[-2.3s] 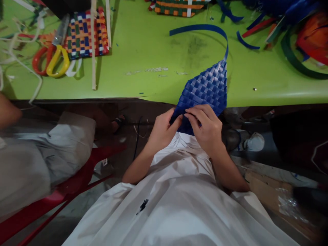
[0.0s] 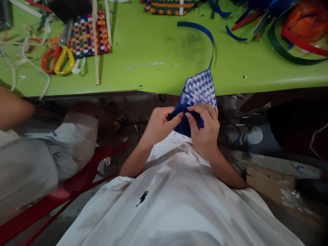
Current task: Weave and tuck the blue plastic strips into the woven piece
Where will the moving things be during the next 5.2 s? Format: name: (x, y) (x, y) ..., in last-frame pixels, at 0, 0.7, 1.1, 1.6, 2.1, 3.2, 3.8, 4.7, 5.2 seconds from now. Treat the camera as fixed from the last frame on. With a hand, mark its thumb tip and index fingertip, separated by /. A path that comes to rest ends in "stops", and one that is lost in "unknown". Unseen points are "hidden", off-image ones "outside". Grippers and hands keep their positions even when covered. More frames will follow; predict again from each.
blue woven plastic piece: (196, 103) (198, 95) (200, 93) (189, 76) (182, 17) (175, 37) (175, 35) (178, 43) (175, 34)
left hand: (187, 114)/(179, 123) (195, 115)/(191, 112) (195, 111)/(188, 116) (179, 89)/(176, 94) (179, 47)/(177, 55) (173, 53)/(181, 52) (182, 53)/(189, 45) (186, 12)/outside outside
right hand: (189, 113)/(187, 111) (196, 107)/(193, 104) (196, 107)/(192, 103) (185, 103)/(185, 94) (184, 53)/(187, 61) (193, 45)/(190, 43) (192, 42)/(190, 42) (193, 46)/(192, 44) (195, 39)/(192, 41)

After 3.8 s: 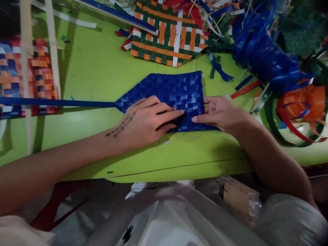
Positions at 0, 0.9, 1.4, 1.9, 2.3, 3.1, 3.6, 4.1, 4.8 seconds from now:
blue woven plastic piece: (167, 100) (170, 110) (167, 103) (166, 103) (165, 105) (180, 89) (176, 90) stops
left hand: (175, 124)/(183, 112) (184, 83)/(192, 68) outside outside outside (180, 99)/(180, 96) (179, 110)/(181, 107) (181, 109)/(181, 107) (182, 109)/(181, 108)
right hand: (188, 124)/(186, 109) (189, 124)/(187, 111) (192, 122)/(187, 109) (193, 122)/(188, 109) (192, 123)/(187, 109) (196, 111)/(197, 98) (194, 108)/(189, 106) (192, 107)/(189, 110) (191, 107)/(189, 110)

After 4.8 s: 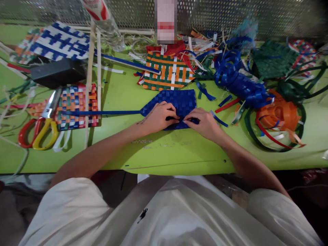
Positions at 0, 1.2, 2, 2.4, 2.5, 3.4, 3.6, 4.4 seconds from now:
right hand: (185, 120)/(183, 122) (186, 120)/(184, 123) (188, 120)/(187, 123) (187, 121)/(187, 123) (187, 121)/(186, 123) (188, 127)/(183, 121) stops

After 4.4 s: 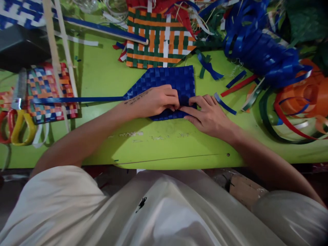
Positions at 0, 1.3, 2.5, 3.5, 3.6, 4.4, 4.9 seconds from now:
blue woven plastic piece: (165, 92) (166, 91) (164, 92) (161, 86) (159, 86) (159, 90) (160, 95)
left hand: (174, 104)/(175, 111) (174, 112)/(176, 103) (174, 113)/(182, 111) (181, 107)/(185, 103) (178, 103)/(184, 98) (179, 124)/(181, 112) (173, 118)/(178, 106)
right hand: (186, 116)/(178, 108) (187, 118)/(184, 107) (200, 109)/(190, 111) (211, 104)/(206, 93) (212, 101)/(208, 90) (195, 119)/(197, 115) (201, 118)/(199, 111)

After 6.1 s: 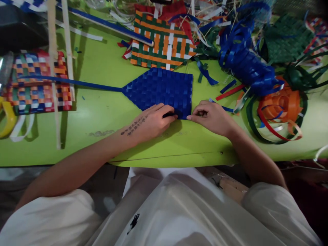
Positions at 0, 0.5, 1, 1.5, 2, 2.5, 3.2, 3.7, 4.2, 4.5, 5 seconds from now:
left hand: (172, 119)/(175, 118) (172, 118)/(177, 118) (174, 118)/(177, 114) (175, 117)/(176, 113) (176, 111)/(180, 116) (178, 111)/(182, 118) (174, 119)/(178, 109) (176, 121)/(174, 110) (172, 122)/(175, 111) (166, 118)/(168, 116) (166, 113)/(169, 116)
right hand: (187, 117)/(195, 120) (187, 121)/(186, 119) (187, 121)/(186, 121) (186, 121)/(186, 120) (186, 119)/(187, 117) (186, 118)/(189, 119) (188, 122)/(188, 116) (187, 118)/(185, 118) (190, 121)/(187, 117) (191, 120)/(187, 120) (189, 120)/(185, 120)

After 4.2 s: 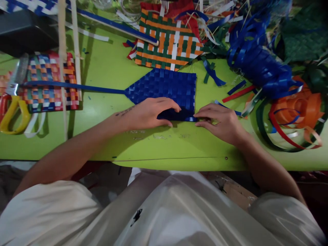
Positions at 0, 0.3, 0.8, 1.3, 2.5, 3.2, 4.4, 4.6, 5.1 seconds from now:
left hand: (175, 123)/(178, 112) (169, 120)/(171, 117) (169, 114)/(172, 117) (173, 113)/(171, 119) (173, 114)/(175, 119) (174, 115)/(173, 118) (172, 114)/(174, 120) stops
right hand: (193, 123)/(191, 119) (194, 122)/(191, 123) (193, 122)/(189, 123) (192, 122)/(188, 122) (184, 124)/(180, 121) (187, 124)/(174, 123) (191, 122)/(189, 120) (190, 121)/(189, 121) (184, 127)/(177, 123)

